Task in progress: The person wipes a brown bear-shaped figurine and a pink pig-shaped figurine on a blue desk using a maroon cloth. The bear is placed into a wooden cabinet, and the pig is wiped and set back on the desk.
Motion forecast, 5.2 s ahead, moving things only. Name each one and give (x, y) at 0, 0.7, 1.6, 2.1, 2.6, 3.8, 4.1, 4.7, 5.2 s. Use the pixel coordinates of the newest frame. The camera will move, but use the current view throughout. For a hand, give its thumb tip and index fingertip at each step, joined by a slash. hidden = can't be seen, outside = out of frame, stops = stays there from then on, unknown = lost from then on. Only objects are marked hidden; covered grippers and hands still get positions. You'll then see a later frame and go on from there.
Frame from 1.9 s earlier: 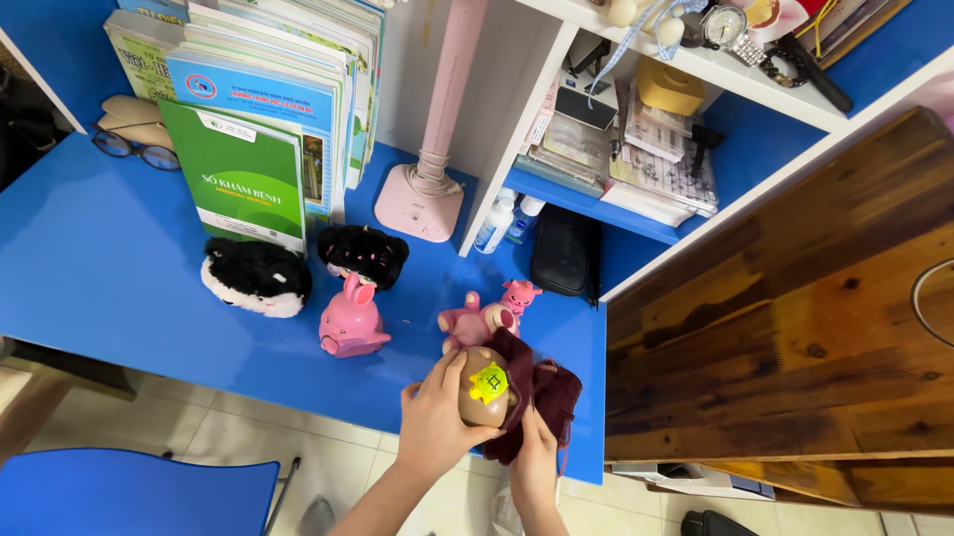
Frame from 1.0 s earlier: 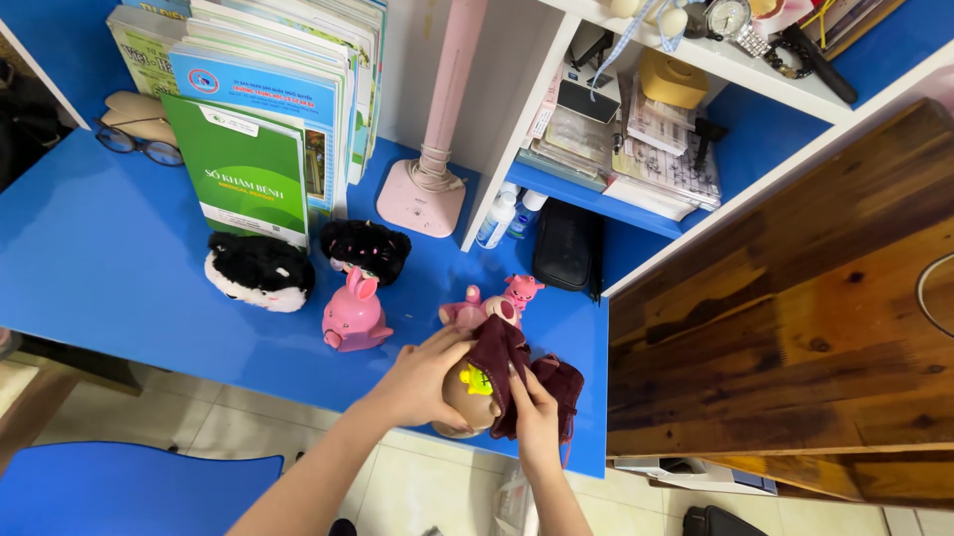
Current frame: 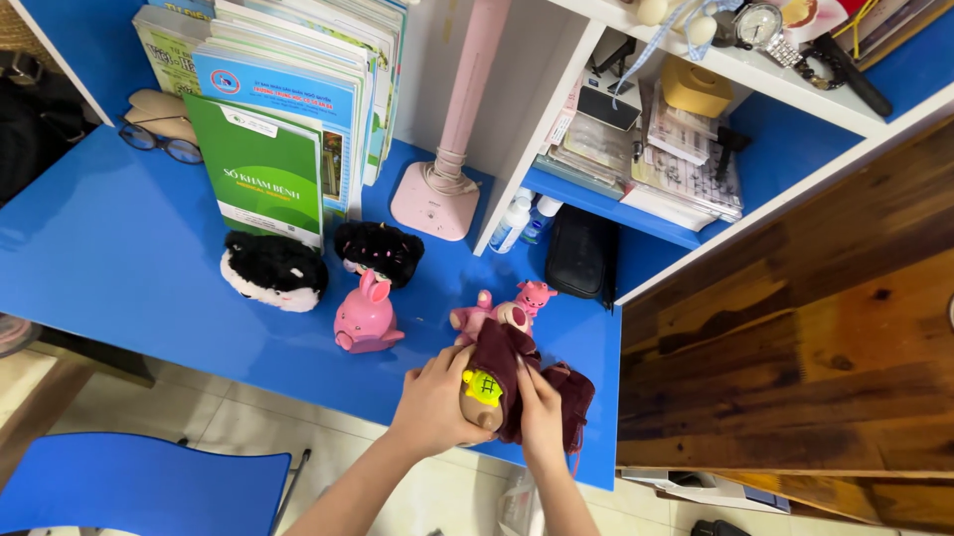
maroon cloth: (528, 381) (537, 389) (536, 382) (543, 395) stops
left hand: (491, 427)/(473, 349) (489, 431)/(469, 344) (491, 435)/(467, 337) (492, 436)/(467, 339) (494, 439)/(468, 336) (494, 438)/(465, 338) (496, 439)/(463, 338) (495, 434)/(454, 343) (491, 449)/(436, 346)
right hand: (516, 366)/(503, 357) (516, 376)/(506, 395) (505, 361)/(489, 356) (521, 416)/(512, 439) (521, 380)/(502, 369) (529, 375)/(503, 382) (502, 349)/(487, 342) (522, 394)/(520, 370) (525, 379)/(507, 368)

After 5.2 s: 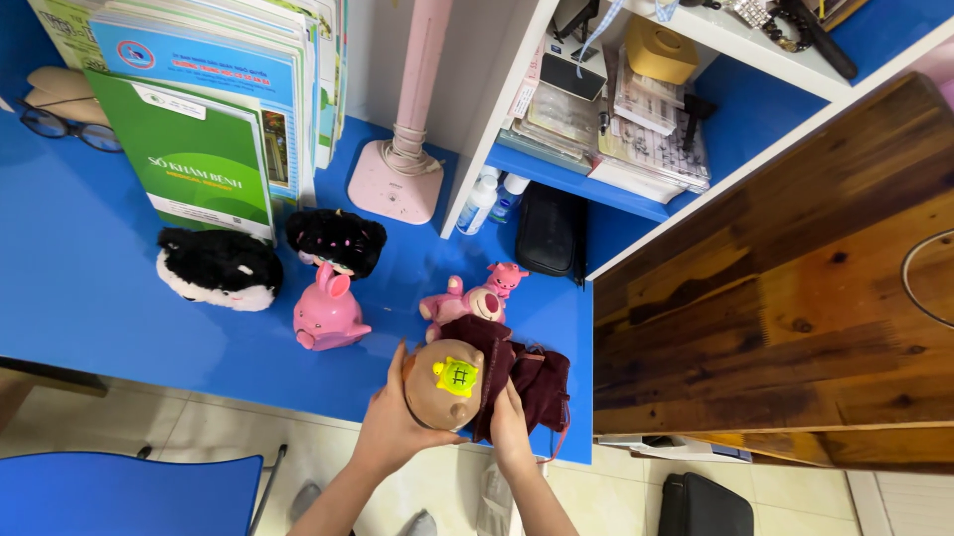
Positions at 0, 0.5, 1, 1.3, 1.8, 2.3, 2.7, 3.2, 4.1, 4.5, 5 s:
brown bear-shaped figurine with yellow turtle on its head: (444, 386) (444, 387) (451, 382) (451, 371) (449, 357) (478, 341) (492, 355) (494, 336) (468, 342) (493, 352) (578, 379)
maroon cloth: (517, 378) (515, 380) (519, 379) (524, 378) (529, 404) (557, 435) (570, 433) (529, 463) (545, 413) (556, 458) (556, 458)
left hand: (466, 443)/(402, 340) (457, 430)/(423, 356) (468, 432)/(430, 351) (473, 404)/(457, 363) (471, 383)/(470, 357) (486, 357)/(484, 327) (527, 395)/(483, 342) (529, 379)/(475, 322) (504, 383)/(460, 333) (528, 392)/(477, 333) (599, 421)/(543, 332)
right hand: (497, 369)/(478, 357) (496, 372)/(477, 360) (504, 367)/(486, 356) (505, 370)/(486, 363) (509, 384)/(500, 355) (525, 390)/(515, 423) (534, 367)/(526, 394) (553, 391)/(550, 413) (578, 363)/(577, 365) (540, 401)/(536, 373) (571, 427)/(604, 353)

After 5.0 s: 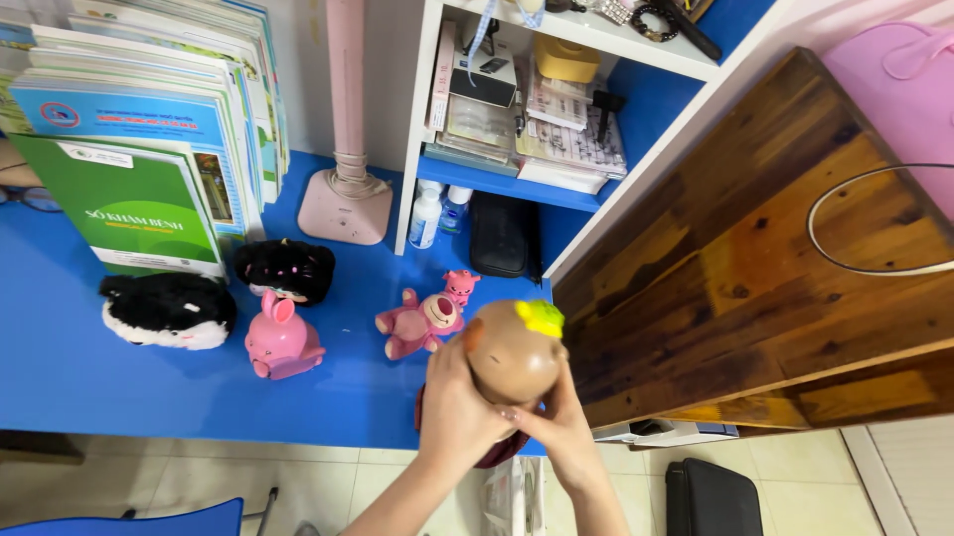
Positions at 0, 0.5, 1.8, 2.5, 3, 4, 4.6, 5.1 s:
brown bear-shaped figurine with yellow turtle on its head: (511, 365) (572, 381) (605, 404) (589, 396) (582, 392) (575, 386) (592, 382) (587, 381)
maroon cloth: (495, 447) (495, 447) (491, 405) (509, 363) (522, 383) (500, 400) (520, 435) (505, 431)
left hand: (533, 402)/(473, 325) (576, 436)/(528, 347) (480, 385)/(461, 378) (545, 396)/(542, 360) (537, 380)/(518, 325) (504, 358)/(504, 359) (507, 354)/(534, 397) (504, 357)/(510, 407)
right hand: (505, 410)/(539, 339) (571, 403)/(577, 367) (657, 408)/(623, 380) (613, 404)/(614, 374) (609, 394)/(586, 367) (598, 396)/(609, 361) (602, 398)/(615, 361) (614, 404)/(621, 366)

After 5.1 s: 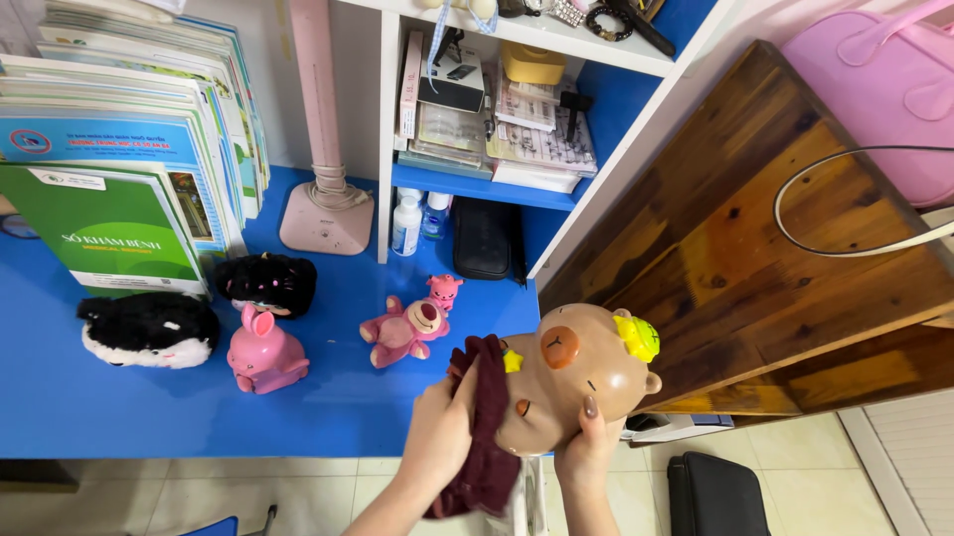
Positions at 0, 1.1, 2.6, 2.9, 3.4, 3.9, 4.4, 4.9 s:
brown bear-shaped figurine with yellow turtle on its head: (568, 378) (531, 412) (568, 369) (597, 377) (602, 391) (589, 392) (568, 405) (537, 466)
maroon cloth: (480, 432) (481, 340) (488, 473) (455, 431) (488, 384) (480, 390) (462, 380) (462, 380)
left hand: (478, 358)/(487, 408) (508, 305)/(506, 329) (503, 417)/(507, 450) (459, 367)/(450, 408) (494, 356)/(484, 359) (493, 373)/(455, 350) (519, 404)/(512, 355) (530, 526)/(525, 440)
right hand: (594, 399)/(601, 362) (589, 402)/(549, 378) (617, 377)/(597, 346) (645, 382)/(624, 353) (652, 396)/(630, 370) (629, 394)/(618, 371) (602, 409)/(597, 374) (563, 465)/(557, 411)

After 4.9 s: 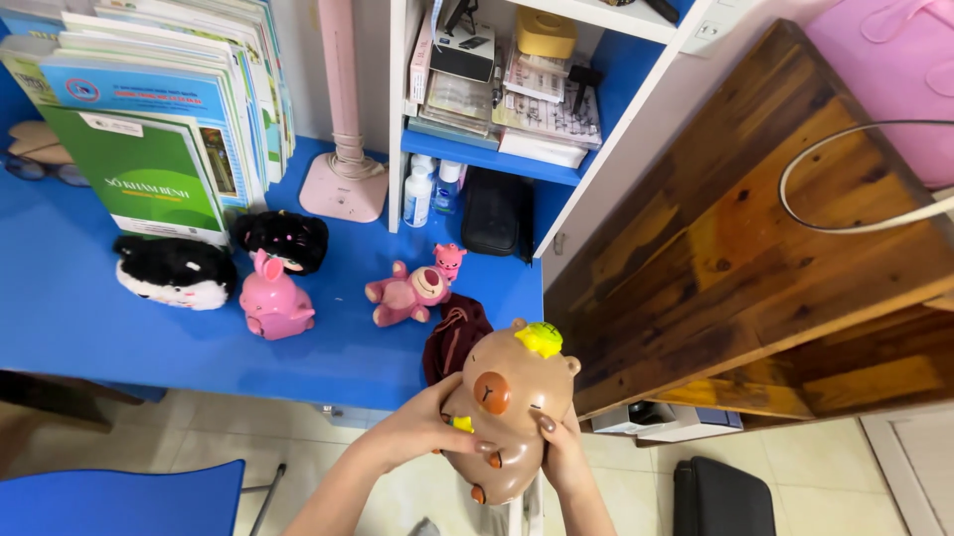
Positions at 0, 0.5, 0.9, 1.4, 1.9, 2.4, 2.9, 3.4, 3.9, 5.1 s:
brown bear-shaped figurine with yellow turtle on its head: (510, 409) (469, 440) (502, 479) outside outside outside (874, 518) (878, 475) (838, 407) (736, 317)
left hand: (487, 446)/(497, 380) (434, 484)/(447, 416) (469, 534)/(478, 447) outside outside outside outside/(889, 497) outside/(870, 475) (842, 471)/(805, 457) (784, 419)/(767, 419)
right hand: (538, 415)/(540, 371) (470, 454)/(503, 381) (466, 521)/(560, 434) outside outside outside outside outside (920, 446)/(925, 381) (777, 342)/(793, 297)

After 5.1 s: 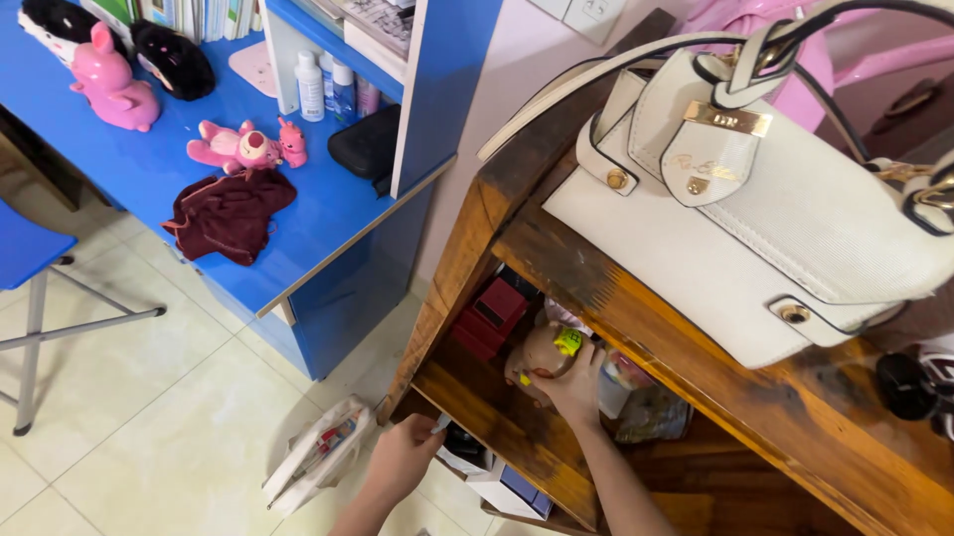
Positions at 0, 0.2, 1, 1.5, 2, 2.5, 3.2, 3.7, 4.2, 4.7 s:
left hand: (441, 432)/(437, 430) (443, 428)/(437, 426) (440, 417)/(435, 418) (437, 425)/(435, 422) (430, 434)/(429, 448) (430, 431)/(416, 478) outside outside outside outside
right hand: (529, 376)/(578, 340) (527, 364)/(577, 333) (526, 357)/(575, 326) (519, 367)/(574, 332) (560, 382)/(584, 361) (590, 495)/(576, 507) outside outside outside outside

